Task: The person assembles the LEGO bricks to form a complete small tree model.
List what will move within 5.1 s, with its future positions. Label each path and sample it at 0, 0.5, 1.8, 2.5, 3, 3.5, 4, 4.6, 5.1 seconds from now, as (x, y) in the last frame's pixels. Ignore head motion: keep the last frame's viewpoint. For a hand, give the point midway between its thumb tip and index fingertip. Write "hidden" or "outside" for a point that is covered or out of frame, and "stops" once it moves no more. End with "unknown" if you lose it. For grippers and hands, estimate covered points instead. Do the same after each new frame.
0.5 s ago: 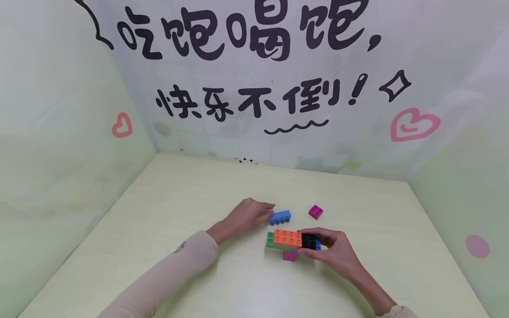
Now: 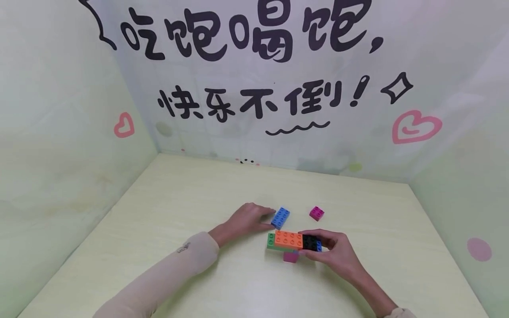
blue rectangular LEGO brick: (280, 218) (280, 216) (293, 234) (296, 236) stops
left hand: (276, 223) (280, 219) (292, 237) stops
right hand: (303, 244) (304, 244) (306, 244) (307, 237) (307, 239) (306, 239) (307, 241) (310, 236) (323, 216)

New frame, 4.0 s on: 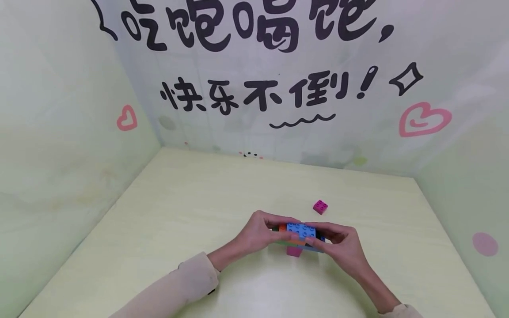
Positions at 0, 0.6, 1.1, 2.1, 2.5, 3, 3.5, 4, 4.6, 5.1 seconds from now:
magenta square LEGO brick: (320, 207) (320, 207) (320, 208) (313, 219) (308, 223) (304, 226) stops
left hand: (299, 233) (299, 233) (299, 232) (299, 232) (298, 231) (298, 231) (301, 227) (301, 229) (301, 229) (275, 236)
right hand: (311, 234) (314, 229) (327, 209) (319, 221) (312, 227) (307, 231) (305, 233) (311, 230) (311, 229) (326, 245)

